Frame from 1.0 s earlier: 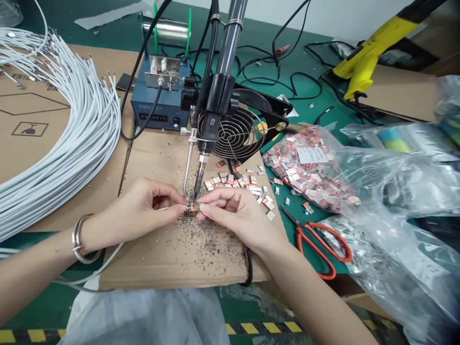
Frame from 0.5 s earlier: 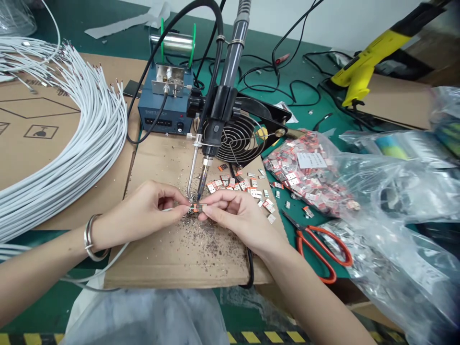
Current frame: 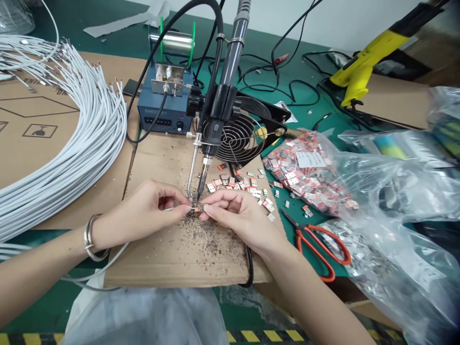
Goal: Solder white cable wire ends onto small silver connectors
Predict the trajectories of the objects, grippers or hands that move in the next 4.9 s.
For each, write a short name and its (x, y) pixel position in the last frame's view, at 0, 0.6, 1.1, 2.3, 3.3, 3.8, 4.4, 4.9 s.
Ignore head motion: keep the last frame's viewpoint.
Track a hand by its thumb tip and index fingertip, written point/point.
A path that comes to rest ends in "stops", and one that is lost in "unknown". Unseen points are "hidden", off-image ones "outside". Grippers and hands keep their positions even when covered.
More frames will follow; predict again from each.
white cable: (187, 209) (188, 211) (187, 210) (191, 312) hidden hidden hidden hidden
small silver connector: (200, 208) (200, 210) (200, 209) (215, 304) hidden hidden hidden hidden
white cable: hidden hidden hidden hidden (44, 181) (19, 149) (185, 331) outside
left hand: (191, 210)/(187, 216) (189, 212)/(190, 218) (191, 212)/(187, 216) (195, 338)/(177, 330) (46, 191)/(48, 174) outside/(53, 169) outside outside
right hand: (202, 208)/(200, 206) (202, 210)/(200, 208) (201, 211)/(199, 208) (283, 322)/(249, 270) unknown

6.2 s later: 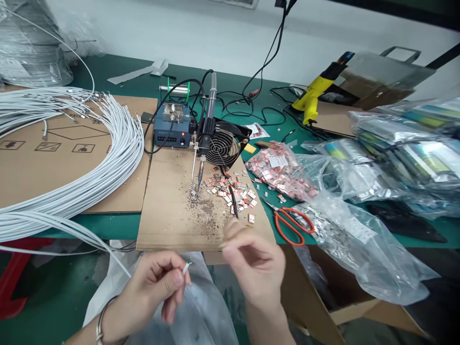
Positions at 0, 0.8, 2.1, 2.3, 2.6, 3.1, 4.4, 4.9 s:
white cable: (185, 269) (184, 272) (189, 266) (191, 268) (191, 260) (177, 236) (193, 193) (193, 193)
small silver connector: hidden hidden hidden hidden hidden (251, 217) (203, 191) (204, 190)
left hand: (186, 268)/(182, 285) (183, 265)/(179, 290) (193, 271)/(187, 283) (193, 272)/(187, 285) (191, 264)/(186, 275) (177, 236)/(174, 235) (197, 190)/(194, 198) (197, 191)/(195, 197)
right hand: (220, 249)/(219, 253) (221, 238)/(220, 250) (193, 267)/(193, 263) (193, 267)/(197, 268) (203, 252)/(210, 258) (253, 218)/(249, 216) (201, 192)/(199, 191) (203, 188)/(202, 192)

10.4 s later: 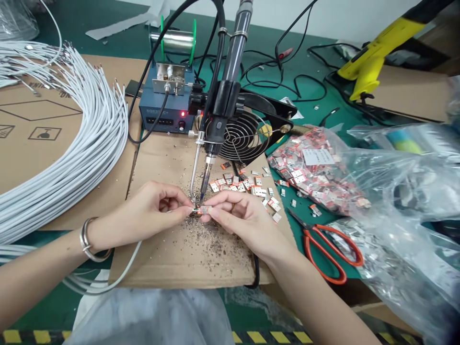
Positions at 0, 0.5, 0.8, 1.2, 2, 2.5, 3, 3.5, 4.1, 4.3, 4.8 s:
white cable: hidden hidden hidden hidden hidden (33, 158) hidden outside outside outside outside
left hand: (195, 212)/(193, 217) (194, 212)/(193, 217) (195, 213)/(192, 218) (194, 213)/(191, 219) (151, 297)/(159, 281) (24, 165)/(42, 170) unknown

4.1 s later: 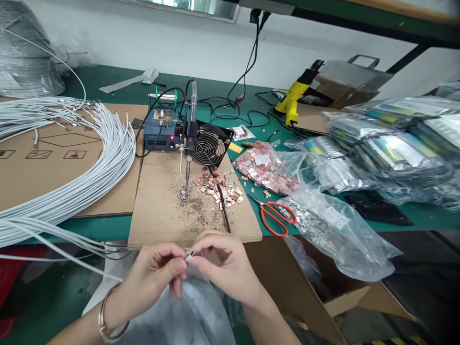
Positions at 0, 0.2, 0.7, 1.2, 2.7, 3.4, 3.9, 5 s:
white cable: (187, 258) (189, 264) (185, 253) (189, 266) (170, 245) (173, 213) (182, 193) (184, 193)
small silver connector: hidden hidden hidden hidden (224, 207) (221, 205) (190, 193) (193, 190)
left hand: (190, 258)/(185, 276) (186, 262)/(183, 279) (192, 255)/(185, 270) (191, 259)/(186, 280) (172, 245)/(171, 254) (176, 212)/(175, 216) (185, 191)/(182, 197) (186, 191)/(185, 198)
right hand: (191, 258)/(190, 256) (189, 264)/(191, 265) (190, 256)/(190, 257) (195, 266)/(193, 269) (226, 213)/(224, 208) (223, 203)/(221, 197) (189, 193)/(189, 193) (191, 188)/(191, 191)

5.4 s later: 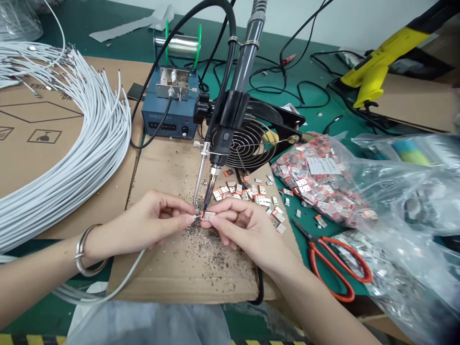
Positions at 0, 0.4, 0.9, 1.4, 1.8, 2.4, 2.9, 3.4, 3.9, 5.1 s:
right hand: (206, 217)/(205, 215) (207, 217)/(205, 214) (207, 215)/(205, 212) (207, 217)/(206, 214) (199, 229)/(200, 215) (207, 218)/(203, 214) stops

